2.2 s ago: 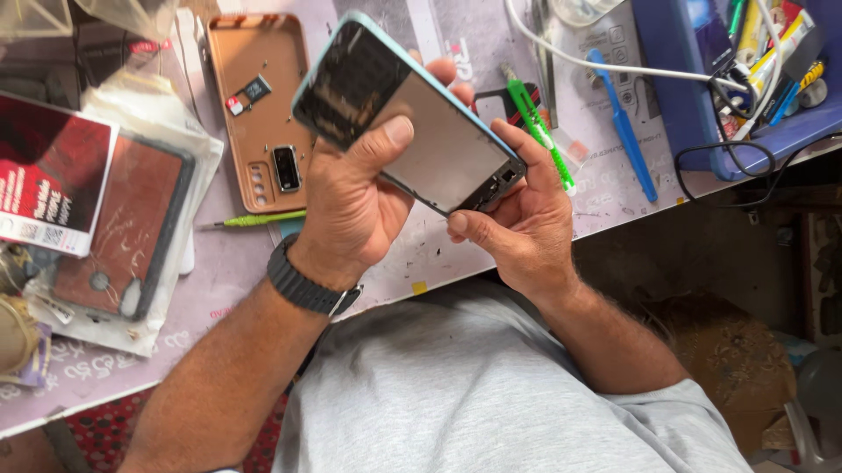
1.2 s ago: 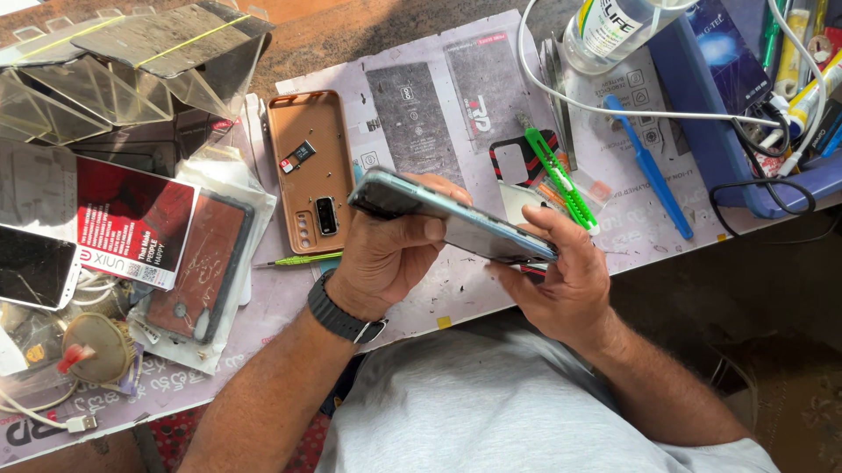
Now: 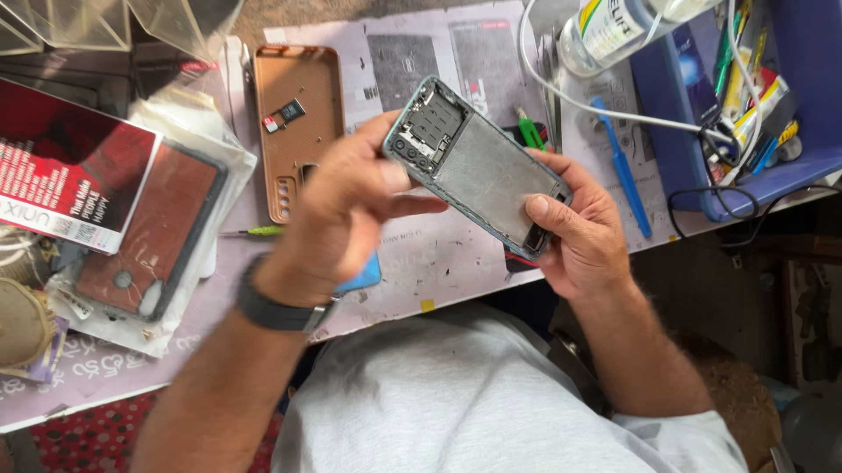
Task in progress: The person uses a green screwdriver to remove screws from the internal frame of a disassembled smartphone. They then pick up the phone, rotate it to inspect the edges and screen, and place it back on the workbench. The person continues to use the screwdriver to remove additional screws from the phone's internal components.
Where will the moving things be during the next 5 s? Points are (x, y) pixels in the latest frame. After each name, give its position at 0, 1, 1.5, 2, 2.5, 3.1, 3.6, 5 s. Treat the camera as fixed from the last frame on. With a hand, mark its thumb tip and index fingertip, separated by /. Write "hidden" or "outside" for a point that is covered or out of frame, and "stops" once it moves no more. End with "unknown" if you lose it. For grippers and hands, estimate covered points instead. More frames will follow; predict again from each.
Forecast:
opened smartphone with light blue frame: (476, 168) (446, 211) (450, 206) (438, 202) (457, 207) (475, 205) (482, 201) (443, 184)
left hand: (407, 167)/(442, 116) (393, 217)/(420, 204) (404, 209)/(425, 196) (415, 214)/(426, 194) (414, 210)/(425, 192) (408, 205)/(416, 192) (413, 196)/(388, 121) (429, 190)/(435, 170)
right hand: (540, 197)/(529, 160) (511, 203)/(485, 200) (520, 245)/(531, 197) (488, 226)/(492, 201) (500, 228)/(507, 203) (517, 222)/(526, 200) (538, 231)/(547, 221) (463, 196)/(477, 183)

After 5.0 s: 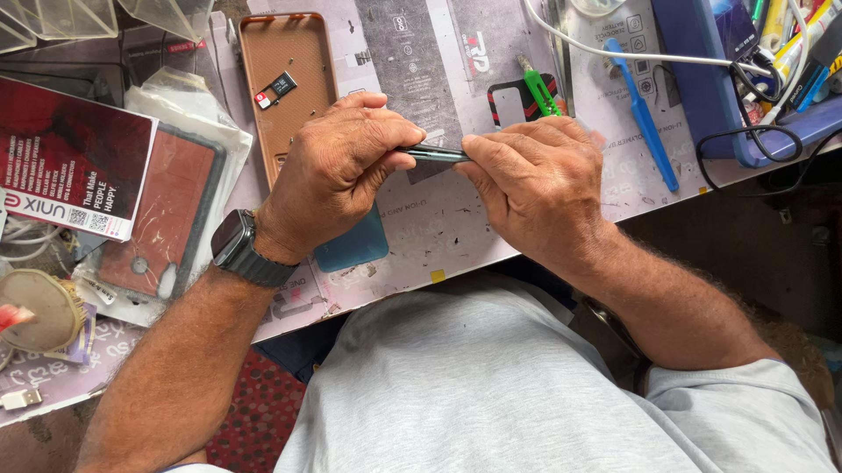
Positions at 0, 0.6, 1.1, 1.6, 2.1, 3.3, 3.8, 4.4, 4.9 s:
opened smartphone with light blue frame: (432, 154) (448, 159) (469, 163) (486, 170) (502, 170) (534, 186) (535, 177) (520, 213) (494, 223)
left hand: (417, 161)/(422, 139) (429, 161)/(430, 150) (463, 169)/(461, 157) (485, 177)/(482, 160) (486, 167)/(494, 160) (528, 184)/(539, 171) (534, 179)/(537, 168) (516, 241)/(511, 203) (499, 268)/(484, 233)
right hand: (455, 165)/(469, 149) (472, 180)/(482, 154) (470, 179)/(481, 158) (513, 184)/(519, 161) (494, 177)/(512, 155) (539, 200)/(541, 171) (533, 201)/(545, 158) (528, 246)/(550, 206) (499, 273)/(520, 237)

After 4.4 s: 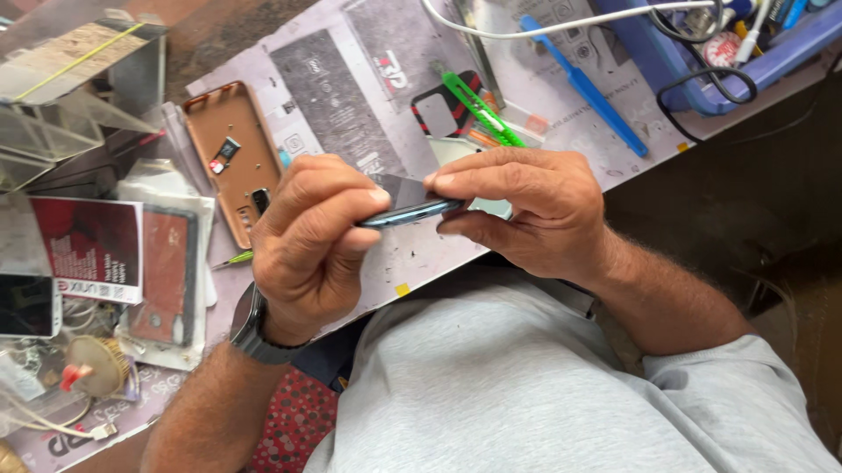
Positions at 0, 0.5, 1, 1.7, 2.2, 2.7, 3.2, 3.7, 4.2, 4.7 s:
opened smartphone with light blue frame: (405, 202) (380, 218) (385, 214) (382, 210) (420, 190) (425, 157) (433, 148) (448, 172) (436, 191) (390, 185)
left hand: (388, 232)/(382, 196) (384, 260)/(369, 229) (409, 269)/(388, 238) (400, 269)/(377, 240) (461, 260)/(452, 224) (514, 215)/(506, 193) (514, 207)/(510, 188) (449, 181)/(442, 154) (430, 195)/(424, 177) (347, 200)/(329, 182)
right hand: (442, 229)/(441, 188) (408, 262)/(413, 225) (404, 267)/(408, 231) (424, 267)/(418, 235) (472, 238)/(484, 206) (495, 201)/(505, 185) (499, 217)/(510, 195) (500, 201)/(513, 180) (450, 208)/(463, 189) (442, 191)/(438, 166)

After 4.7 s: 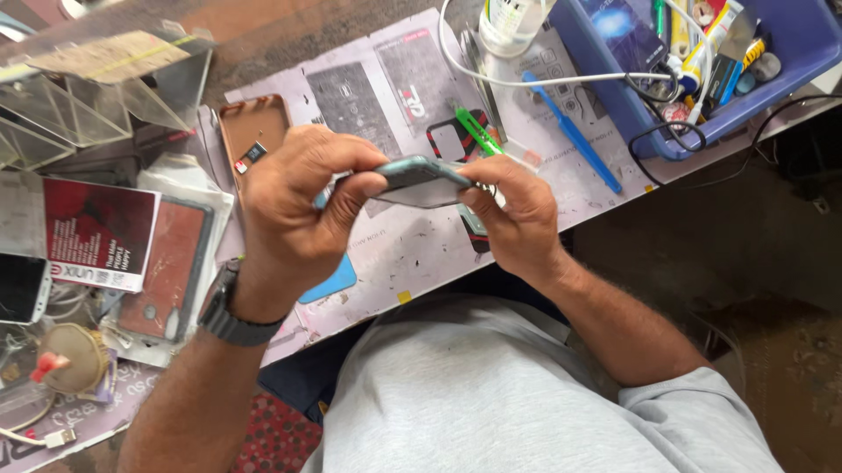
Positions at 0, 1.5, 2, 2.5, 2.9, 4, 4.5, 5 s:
opened smartphone with light blue frame: (418, 181) (480, 201) (496, 184) (460, 195) (437, 193) (412, 189) (413, 163) (458, 184)
left hand: (388, 182)/(376, 165) (472, 219)/(472, 189) (492, 191)/(496, 175) (452, 200)/(449, 190) (433, 200)/(427, 188) (398, 199)/(395, 187) (389, 179)/(382, 161) (444, 199)/(442, 178)
right hand: (457, 198)/(456, 175) (531, 207)/(528, 179) (498, 192)/(507, 170) (475, 213)/(480, 180) (466, 201)/(474, 181) (436, 188)/(444, 173) (455, 160)/(451, 143) (478, 189)/(471, 162)

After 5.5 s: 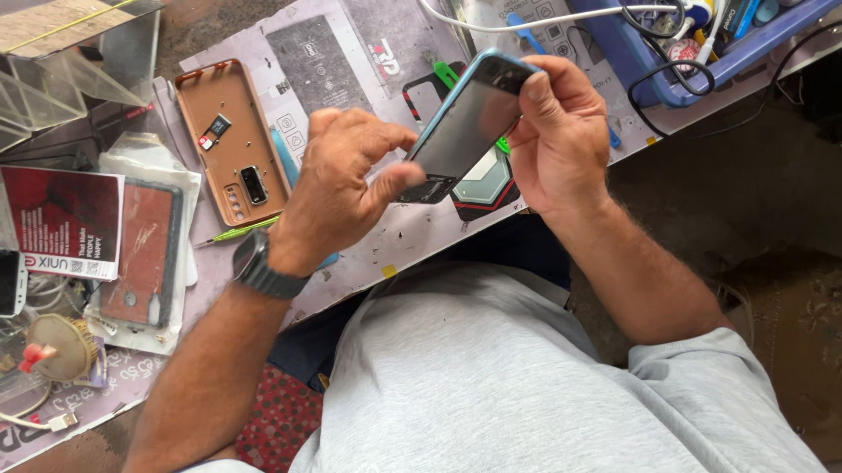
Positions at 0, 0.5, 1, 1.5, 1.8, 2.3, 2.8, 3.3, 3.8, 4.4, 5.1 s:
opened smartphone with light blue frame: (463, 129) (405, 204) (371, 162) (388, 166) (387, 164) (375, 136) (373, 127) (404, 145) (386, 137) (347, 153) (365, 155)
left hand: (418, 171)/(413, 154) (348, 155)/(376, 137) (311, 142)/(322, 115) (327, 144)/(336, 112) (329, 141)/(340, 116) (335, 122)/(347, 103) (318, 107)/(327, 82) (326, 157)/(334, 133) (296, 131)/(307, 102) (237, 120)/(275, 117) (262, 102)/(275, 95)
right hand: (542, 82)/(525, 71) (451, 263)/(451, 246) (450, 202)/(449, 194) (457, 197)/(432, 167) (456, 202)/(428, 169) (442, 218)/(424, 156) (438, 183)/(431, 154) (468, 152)/(471, 132) (453, 162)/(450, 141) (422, 200)/(438, 174) (401, 212)/(414, 182)

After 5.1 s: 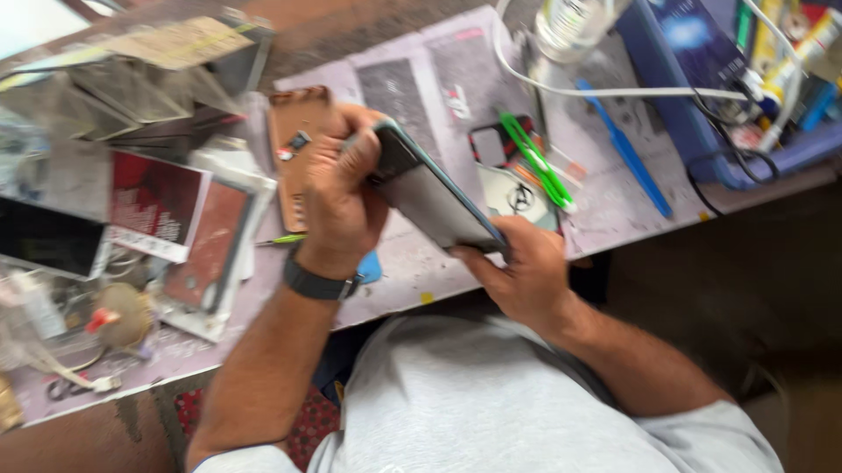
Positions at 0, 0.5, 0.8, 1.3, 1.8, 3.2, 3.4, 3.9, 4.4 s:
opened smartphone with light blue frame: (432, 193) (409, 162) (428, 161) (408, 179) stops
green screwdriver: (283, 240) (283, 240) (283, 240) (283, 240) (241, 247) (203, 153) (213, 157) (211, 152) (231, 155)
left hand: (367, 138)/(373, 132) (437, 80)/(412, 92) (439, 79)/(413, 72) (375, 96)/(364, 85) (277, 152)/(248, 155) (265, 144)/(273, 140) (269, 144)/(275, 141) (293, 170)/(294, 160) (311, 176)/(314, 169)
right hand: (453, 249)/(472, 225) (561, 181)/(573, 175) (564, 162)/(574, 148) (494, 187)/(504, 180) (328, 252)/(314, 233) (335, 155)/(326, 117) (332, 159)/(325, 124) (325, 153)/(319, 117) (335, 154)/(335, 119)

